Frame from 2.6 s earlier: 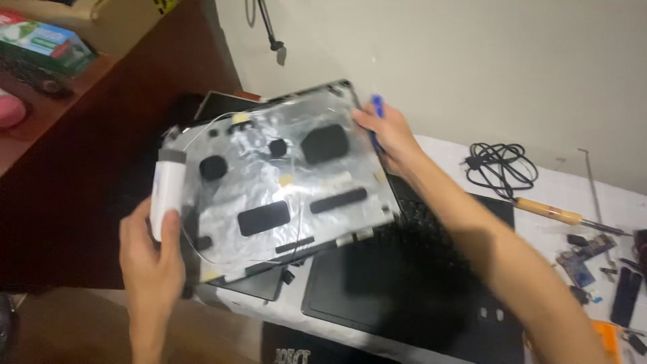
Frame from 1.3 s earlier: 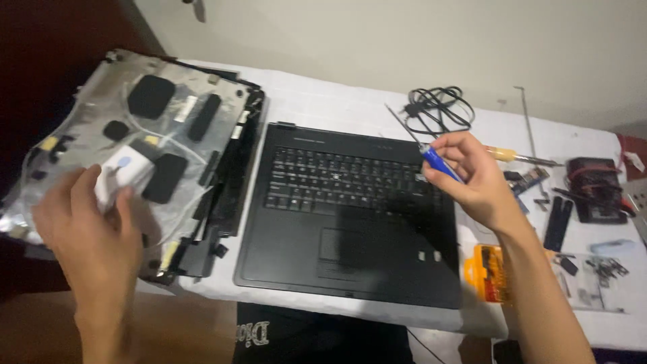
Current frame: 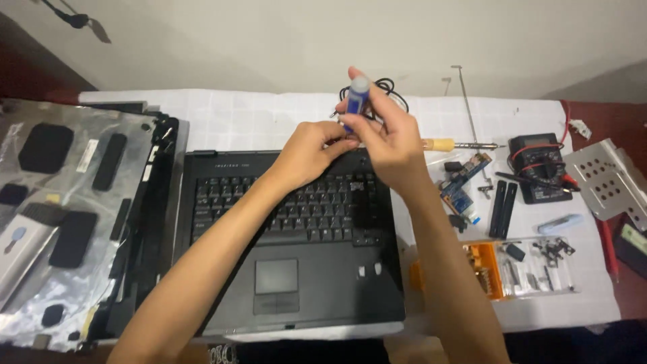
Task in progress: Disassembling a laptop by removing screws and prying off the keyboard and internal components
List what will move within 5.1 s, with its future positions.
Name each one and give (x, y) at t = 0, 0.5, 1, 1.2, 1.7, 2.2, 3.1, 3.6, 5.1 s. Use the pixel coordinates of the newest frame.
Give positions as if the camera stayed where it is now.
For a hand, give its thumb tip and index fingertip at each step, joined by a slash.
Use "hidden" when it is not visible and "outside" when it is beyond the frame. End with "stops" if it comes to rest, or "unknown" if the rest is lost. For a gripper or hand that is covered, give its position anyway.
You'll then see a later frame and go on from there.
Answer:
left hand: (355, 143)/(346, 152) (356, 146)/(359, 136) (353, 144)/(357, 136) (354, 147)/(358, 138) (353, 145)/(347, 142) (358, 144)/(341, 144) (354, 146)/(360, 141) (358, 147)/(352, 145) (351, 147)/(352, 138)
right hand: (350, 116)/(351, 71) (344, 126)/(352, 90) (346, 122)/(345, 102) (352, 120)/(346, 102) (343, 136)/(351, 99) (356, 124)/(360, 86) (361, 113)/(363, 80) (345, 126)/(346, 90) (354, 115)/(357, 98)

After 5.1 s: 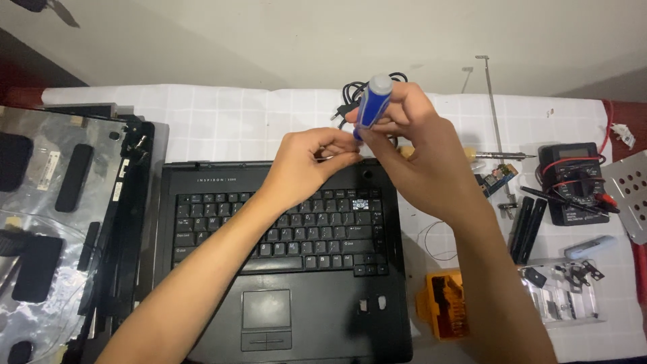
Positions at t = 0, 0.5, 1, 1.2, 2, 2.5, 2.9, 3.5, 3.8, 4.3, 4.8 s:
blue and grey screwdriver: (372, 108) (384, 110) (402, 113) (402, 121) (411, 123) (414, 119) (415, 120) (429, 120) (430, 120) (452, 158) (457, 153)
left hand: (356, 158)/(359, 148) (345, 162)/(345, 163) (342, 160)/(342, 165) (341, 160)/(344, 164) (346, 169)/(349, 163) (347, 158)/(346, 162) (347, 157)/(347, 161) (348, 172)/(348, 179) (348, 171)/(350, 176) (358, 182)/(356, 176) (304, 107)/(306, 99)
right hand: (362, 131)/(366, 109) (371, 131)/(369, 112) (384, 129)/(391, 98) (375, 132)/(393, 111) (389, 126)/(398, 113) (392, 121)/(402, 112) (394, 120)/(404, 111) (410, 112)/(421, 109) (415, 103)/(419, 103) (461, 101)/(445, 136) (520, 103)/(433, 148)

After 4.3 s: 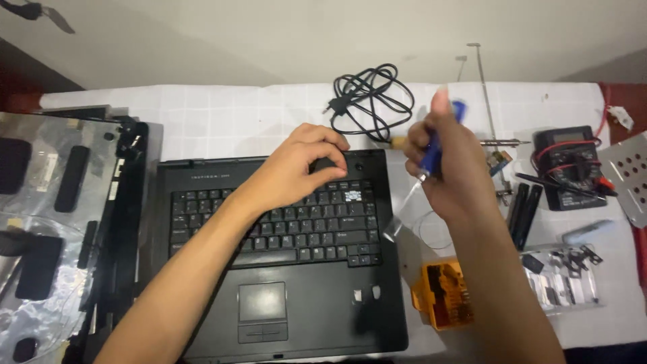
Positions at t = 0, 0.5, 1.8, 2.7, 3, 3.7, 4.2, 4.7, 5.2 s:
blue and grey screwdriver: (435, 150) (437, 144) (528, 161) (285, 88) (286, 84) (265, 101) (265, 104) (270, 98) (260, 112)
left hand: (344, 177)/(342, 172) (287, 104)/(290, 97) (432, 279)/(438, 282) (298, 159)/(297, 146) (286, 147)/(287, 140) (280, 147)/(283, 139) (287, 150)/(281, 144) (282, 148)/(280, 138) (283, 150)/(277, 150)
right hand: (441, 91)/(427, 127) (497, 90)/(415, 140) (535, 98)/(523, 166) (255, 130)/(267, 105) (268, 118)/(272, 94) (255, 128)/(249, 107) (262, 128)/(254, 115) (264, 126)/(258, 114) (252, 143)/(260, 117)

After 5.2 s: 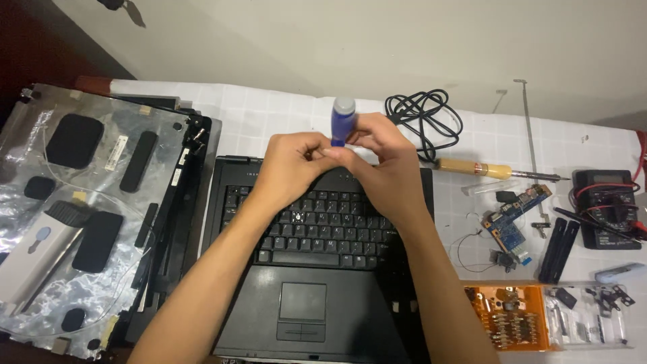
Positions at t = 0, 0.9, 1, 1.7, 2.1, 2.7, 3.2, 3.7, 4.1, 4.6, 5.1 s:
blue and grey screwdriver: (342, 123) (354, 121) (356, 118) (420, 125) (423, 124) (388, 130) (523, 214) (535, 295) (516, 155) (288, 86) (284, 105)
left hand: (340, 160)/(335, 159) (344, 164)/(339, 151) (344, 167)/(342, 148) (325, 166)/(326, 164) (323, 164)/(327, 160) (337, 144)/(336, 146) (354, 166)/(358, 162) (346, 169)/(346, 169) (343, 169)/(348, 175) (299, 153)/(300, 141) (289, 156)/(293, 149)
right hand: (329, 151)/(339, 127) (332, 142)/(331, 129) (335, 140)/(333, 132) (387, 109)/(385, 113) (394, 101)/(388, 107) (353, 151)/(352, 141) (468, 229)/(466, 233) (504, 302)/(495, 301) (465, 154)/(444, 146) (281, 122)/(273, 95) (275, 135)/(268, 113)

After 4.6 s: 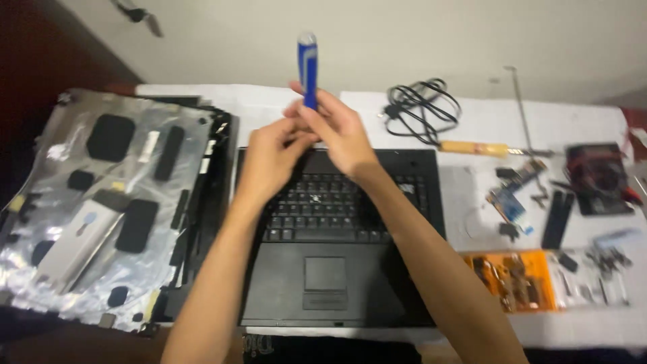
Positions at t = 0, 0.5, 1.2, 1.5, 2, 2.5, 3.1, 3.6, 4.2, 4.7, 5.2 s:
blue and grey screwdriver: (308, 76) (304, 94) (303, 94) (305, 100) (309, 105) (310, 106) (313, 107) (310, 98) (302, 102) (318, 87) (335, 75)
left hand: (318, 138)/(318, 127) (308, 143)/(311, 136) (309, 143)/(309, 139) (311, 145)/(310, 132) (305, 139)/(300, 143) (302, 139)/(301, 140) (308, 139)/(305, 131) (309, 139)/(303, 137) (306, 140)/(297, 142) (297, 150)/(295, 149) (287, 154)/(291, 144)
right hand: (303, 108)/(295, 86) (297, 122)/(290, 102) (297, 119)/(298, 104) (296, 123)/(300, 113) (290, 130)/(295, 109) (290, 133)/(291, 109) (292, 128)/(291, 104) (299, 121)/(293, 95) (290, 125)/(294, 105) (312, 112)/(302, 92) (325, 102)/(316, 84)

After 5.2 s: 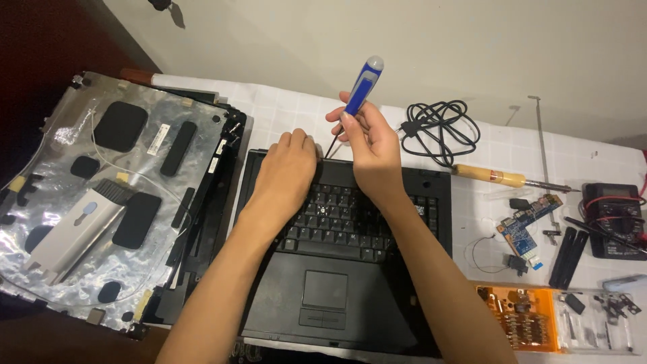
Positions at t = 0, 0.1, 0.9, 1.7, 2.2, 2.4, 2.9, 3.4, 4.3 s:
blue and grey screwdriver: (361, 90) (361, 90) (364, 96) (448, 158) (574, 268) (548, 280) (563, 194) (301, 79) (294, 99)
left hand: (300, 163)/(305, 153) (297, 164)/(306, 149) (325, 143)/(324, 142) (363, 182)/(362, 183) (310, 234)/(309, 232) (309, 232)/(310, 233) (300, 219)/(301, 219) (291, 145)/(291, 136) (289, 143)/(291, 140)
right hand: (348, 116)/(341, 96) (347, 116)/(341, 96) (349, 123)/(343, 118) (391, 189)/(417, 187) (517, 280)/(556, 294) (507, 293)/(509, 301) (490, 225)/(468, 233) (288, 100)/(284, 97) (279, 121)/(277, 109)

